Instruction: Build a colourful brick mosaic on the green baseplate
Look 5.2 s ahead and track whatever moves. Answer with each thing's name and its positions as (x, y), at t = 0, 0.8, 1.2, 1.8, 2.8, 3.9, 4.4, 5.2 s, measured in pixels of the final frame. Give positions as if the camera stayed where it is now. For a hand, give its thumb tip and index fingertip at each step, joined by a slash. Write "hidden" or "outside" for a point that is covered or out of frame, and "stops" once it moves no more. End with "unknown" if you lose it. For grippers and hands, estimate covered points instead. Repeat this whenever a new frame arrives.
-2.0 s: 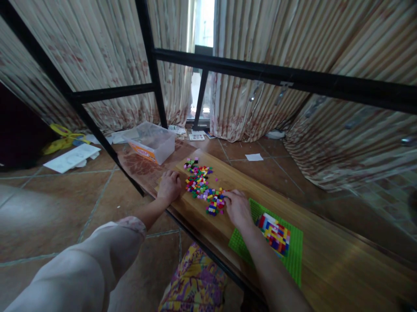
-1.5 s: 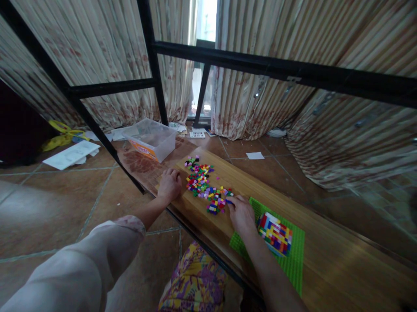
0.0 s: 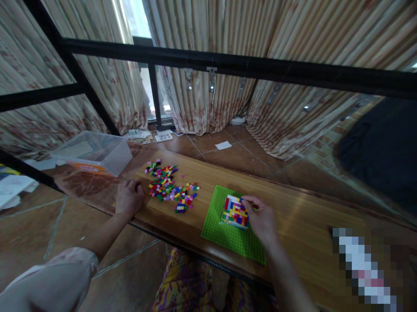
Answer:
small red brick: hidden hidden hidden (224, 221) (203, 209) (243, 201) (242, 201) hidden
right hand: (244, 199)/(240, 199) (243, 201)/(239, 202) (240, 201)/(238, 202) (217, 216)/(211, 214) (201, 210)/(196, 206) (248, 203)/(243, 190) (247, 203)/(240, 191) (201, 200)/(193, 197)

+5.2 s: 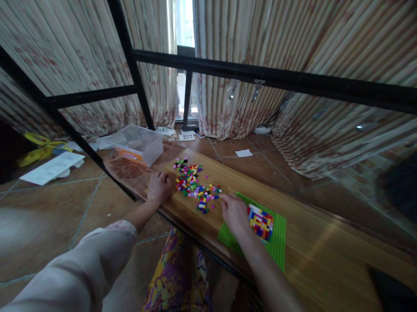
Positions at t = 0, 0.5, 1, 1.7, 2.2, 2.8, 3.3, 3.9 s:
small purple brick: hidden hidden (262, 229) (271, 216) (270, 216) (264, 219) hidden hidden
right hand: (224, 201)/(216, 197) (218, 200)/(213, 201) (263, 231)/(259, 225) (273, 219)/(269, 216) (271, 220)/(267, 218) (267, 224)/(264, 219) (212, 217)/(207, 215) (214, 208)/(207, 204)

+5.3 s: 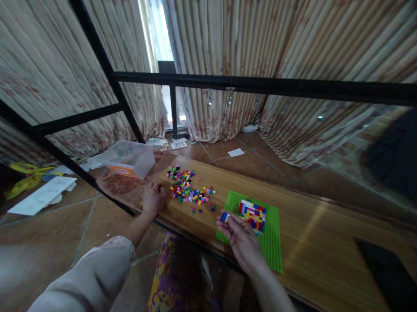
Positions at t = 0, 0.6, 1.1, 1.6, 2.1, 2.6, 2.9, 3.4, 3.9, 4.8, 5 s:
blue brick: (223, 218) (250, 235) (275, 229) (257, 215) (262, 208) (257, 212) (244, 198) (253, 206) (259, 210) (264, 210) (264, 210)
small white brick: (227, 218) (255, 235) (281, 228) (261, 214) (267, 209) (263, 213) (288, 212) (280, 213) (267, 213) stops
left hand: (161, 188)/(164, 186) (161, 187)/(163, 186) (161, 187)/(163, 186) (191, 187)/(190, 181) (269, 210)/(271, 211) (264, 208)/(266, 215) (250, 200)/(247, 198) (252, 207)/(255, 206) (258, 209)/(262, 209) (259, 211)/(265, 212) (259, 212)/(265, 213)
right hand: (228, 217)/(225, 214) (256, 233)/(248, 229) (280, 229)/(276, 227) (260, 213)/(260, 213) (267, 211)/(265, 210) (263, 216)/(262, 213) (286, 215)/(286, 213) (280, 210)/(279, 211) (269, 210)/(266, 211) stops

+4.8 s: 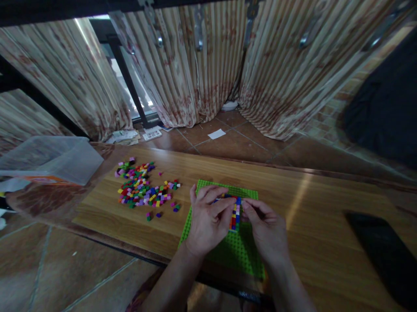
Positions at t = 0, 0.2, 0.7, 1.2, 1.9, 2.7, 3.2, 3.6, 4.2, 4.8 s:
small white brick: (242, 203) (243, 203) (251, 199) (235, 204) (235, 206) (235, 205) (234, 205) (235, 205) (231, 206) (231, 206)
left hand: (231, 205)/(238, 205) (231, 205)/(238, 206) (223, 202)/(230, 194) (219, 202)/(225, 199) (222, 204)/(228, 202) (226, 207)/(230, 203) stops
right hand: (242, 202)/(241, 201) (244, 202)/(242, 201) (252, 201)/(250, 198) (240, 209)/(232, 203) (238, 207)/(236, 198) (239, 202)/(239, 198) (237, 202)/(239, 197) (237, 203)/(240, 198) (233, 200)/(234, 196) (234, 200)/(235, 196)

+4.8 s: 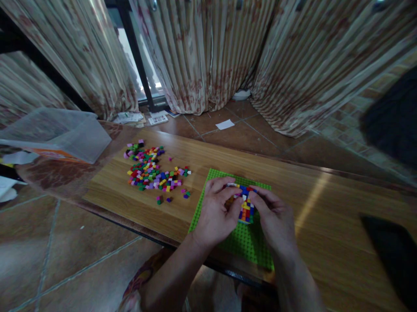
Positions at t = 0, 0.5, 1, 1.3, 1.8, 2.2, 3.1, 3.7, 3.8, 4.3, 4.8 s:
right hand: (249, 191)/(248, 187) (249, 192)/(247, 187) (258, 189)/(250, 186) (258, 189)/(249, 187) (256, 190)/(250, 187) (248, 198)/(249, 185) (248, 193)/(248, 185) (248, 190)/(247, 186) (248, 191)/(247, 186) (248, 191)/(248, 185) (245, 194)/(248, 185)

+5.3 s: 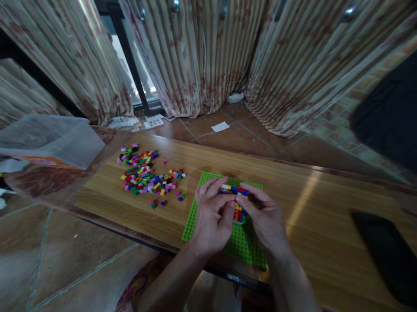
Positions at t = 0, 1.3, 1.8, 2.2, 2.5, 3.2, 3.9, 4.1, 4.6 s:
small yellow brick: hidden hidden hidden hidden hidden hidden (256, 199) (249, 194) (242, 194)
left hand: (231, 201)/(241, 200) (225, 197)/(233, 193) (186, 178)/(190, 174) (193, 179)/(197, 176) (208, 184)/(209, 177) (231, 205)/(241, 197) (230, 200)/(232, 194) stops
right hand: (238, 196)/(240, 185) (238, 194)/(238, 191) (239, 193)/(239, 187) (260, 192)/(256, 187) unknown

